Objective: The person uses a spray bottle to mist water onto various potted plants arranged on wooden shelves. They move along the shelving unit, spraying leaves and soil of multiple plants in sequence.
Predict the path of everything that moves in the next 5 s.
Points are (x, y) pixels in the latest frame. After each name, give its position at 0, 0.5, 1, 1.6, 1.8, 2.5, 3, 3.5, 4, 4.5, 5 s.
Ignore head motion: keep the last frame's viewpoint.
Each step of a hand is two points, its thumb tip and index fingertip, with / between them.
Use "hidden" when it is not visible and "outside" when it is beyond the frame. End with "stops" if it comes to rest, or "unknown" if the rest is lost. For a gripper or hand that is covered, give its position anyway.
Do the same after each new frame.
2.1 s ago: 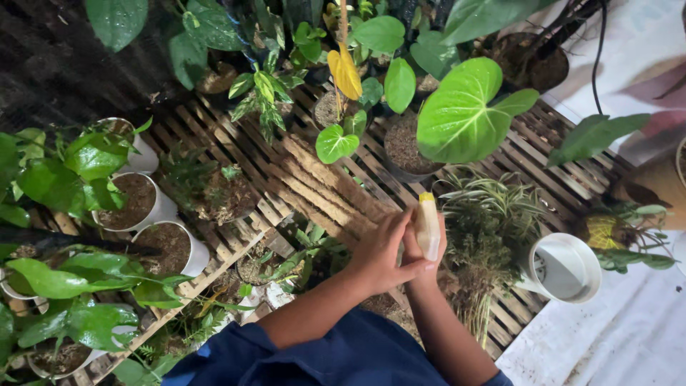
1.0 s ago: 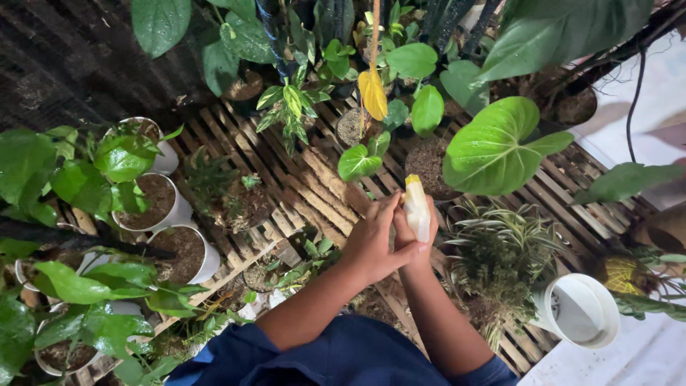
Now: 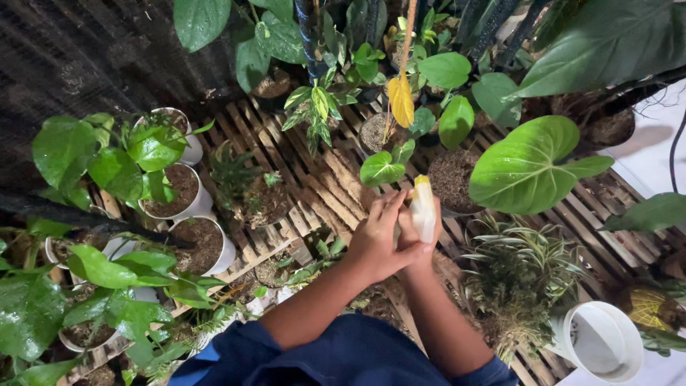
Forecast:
translucent spray bottle with yellow nozzle: (423, 211) (451, 201) (435, 221) (440, 232) (454, 232) (444, 249) (422, 250) (390, 289) (402, 308) (447, 291) (487, 282)
left hand: (424, 251)/(402, 190) (447, 238)/(425, 177) (435, 255)/(417, 199) (438, 266)/(426, 208) (447, 268)/(433, 205) (443, 289)/(427, 223) (422, 301)/(397, 226) (388, 339)/(364, 256) (403, 354)/(382, 272) (465, 333)/(446, 251) (505, 345)/(474, 262)
right hand: (403, 211)/(412, 197) (430, 195)/(442, 188) (416, 218)/(427, 207) (420, 227)/(435, 217) (432, 224)/(443, 216) (419, 244)/(438, 227) (399, 251)/(418, 227) (369, 285)/(385, 264) (377, 303)/(403, 284) (430, 279)/(446, 266) (459, 271)/(479, 257)

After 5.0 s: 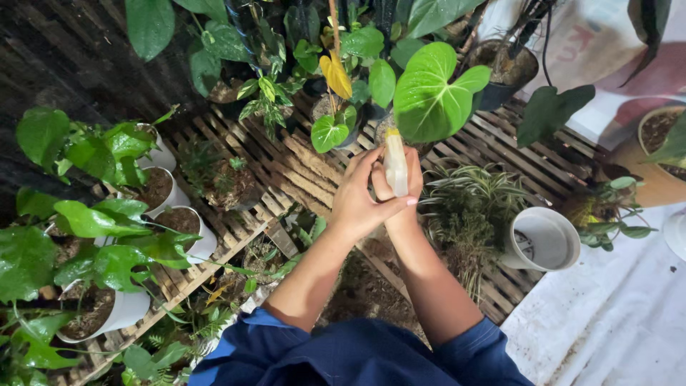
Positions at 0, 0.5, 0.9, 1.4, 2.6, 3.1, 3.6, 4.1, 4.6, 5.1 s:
translucent spray bottle with yellow nozzle: (396, 165) (364, 157) (320, 154) (261, 153) (316, 183) (297, 213) (283, 255) (309, 252) (430, 221) (483, 193)
left hand: (413, 203)/(377, 145) (388, 188)/(345, 137) (346, 181)/(298, 138) (289, 170)/(231, 143) (332, 213)/(298, 168) (315, 238)/(280, 201) (298, 270)/(259, 246) (323, 277)/(285, 243) (434, 268)/(415, 199) (493, 246)/(467, 171)
right hand: (379, 168)/(391, 153) (347, 160)/(358, 142) (305, 157)/(316, 137) (249, 160)/(251, 142) (302, 183)/(310, 170) (284, 220)/(291, 204) (276, 260)/(281, 246) (307, 248)/(308, 241) (408, 214)/(424, 205) (454, 186)/(468, 177)

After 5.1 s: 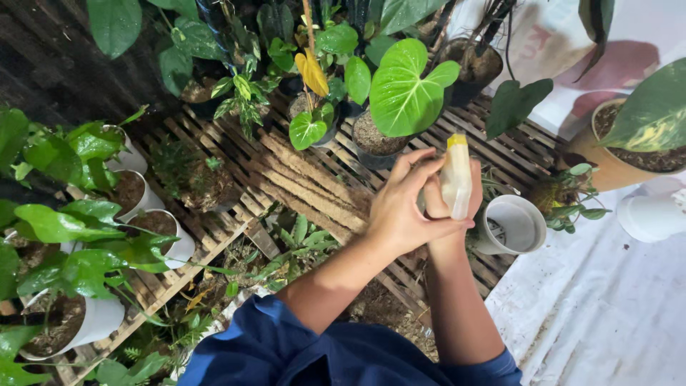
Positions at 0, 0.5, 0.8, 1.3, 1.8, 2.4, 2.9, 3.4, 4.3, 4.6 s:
translucent spray bottle with yellow nozzle: (458, 179) (485, 179) (559, 131) outside outside (603, 119) (586, 185) (656, 180) outside (548, 133)
left hand: (469, 228)/(442, 158) (498, 228)/(470, 153) (567, 197)/(552, 90) (636, 88)/outside (650, 69)/outside (579, 186)/(601, 80) (571, 239)/(596, 143) (617, 237)/(663, 134) (648, 155)/(665, 41) (547, 181)/(544, 102)
right hand: (430, 174)/(443, 166) (452, 173)/(473, 158) (512, 117)/(548, 98) outside outside (552, 101)/(597, 83) (556, 153)/(583, 149) (606, 154)/(638, 148) (620, 76)/(664, 55) (520, 123)/(545, 110)

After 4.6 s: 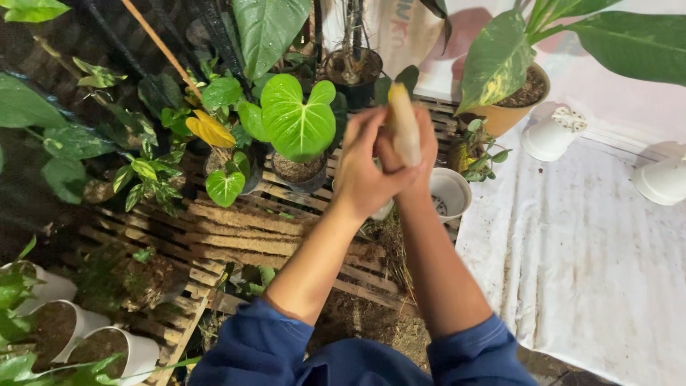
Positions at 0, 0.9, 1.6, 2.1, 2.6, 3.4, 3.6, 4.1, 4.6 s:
translucent spray bottle with yellow nozzle: (404, 128) (401, 211) (369, 176) (343, 142) (384, 130) (408, 133) (399, 100) (394, 49) (383, 54)
left hand: (419, 168)/(385, 106) (405, 241)/(392, 195) (387, 207)/(350, 154) (365, 180)/(321, 120) (396, 176)/(362, 107) (412, 171)/(392, 115) (413, 141)/(379, 81) (407, 113)/(365, 23) (406, 113)/(346, 36)
right hand: (382, 125)/(396, 108) (383, 210)/(397, 200) (346, 178)/(362, 161) (319, 149)/(336, 130) (357, 132)/(376, 110) (387, 135)/(400, 120) (376, 102)/(393, 83) (362, 55)/(382, 26) (351, 68)/(365, 23)

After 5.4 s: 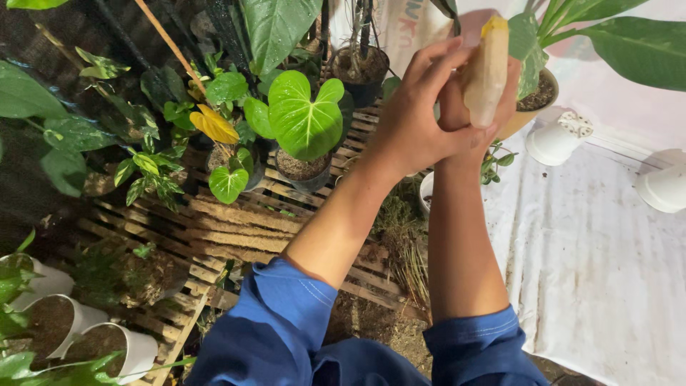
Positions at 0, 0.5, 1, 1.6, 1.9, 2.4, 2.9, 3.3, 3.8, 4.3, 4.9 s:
translucent spray bottle with yellow nozzle: (486, 74) (482, 73) (455, 92) (453, 135) (423, 154) (389, 143) (369, 189) (367, 214) (352, 234) (327, 256) (292, 256)
left hand: (485, 130)/(471, 46) (485, 134)/(454, 49) (456, 148)/(436, 70) (454, 175)/(441, 112) (433, 190)/(409, 135) (403, 176)/(371, 124) (385, 218)/(357, 166) (379, 242)/(357, 193) (363, 259)/(341, 213) (340, 277)/(316, 238) (308, 273)/(276, 243)
right hand: (454, 75)/(476, 60) (442, 69)/(465, 52) (418, 91)/(441, 81) (433, 130)/(446, 123) (401, 152)/(417, 142) (367, 140)/(381, 131) (351, 185)/(366, 175) (349, 212)/(363, 201) (338, 233)/(350, 222) (313, 260)/(322, 250) (283, 262)/(288, 248)

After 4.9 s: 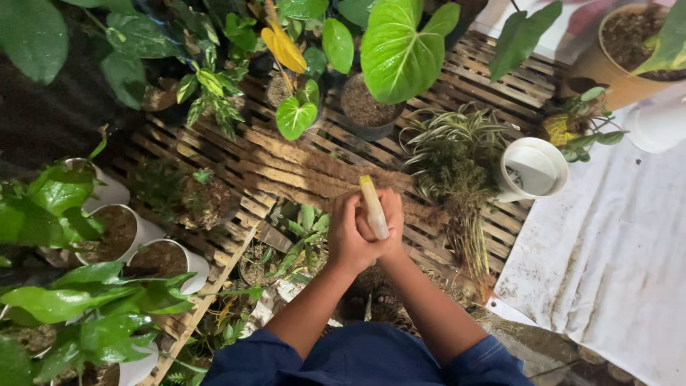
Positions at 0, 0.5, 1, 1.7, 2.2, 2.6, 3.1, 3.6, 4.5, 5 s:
translucent spray bottle with yellow nozzle: (374, 209) (379, 224) (531, 238) (663, 228) outside outside outside outside outside outside
left hand: (393, 230)/(365, 193) (400, 246)/(371, 208) (531, 278)/(532, 208) (654, 277)/(670, 198) outside outside outside outside outside outside
right hand: (359, 213)/(367, 199) (365, 228)/(373, 215) (501, 221)/(523, 217) (619, 207)/(651, 199) (675, 196)/outside outside outside outside outside outside

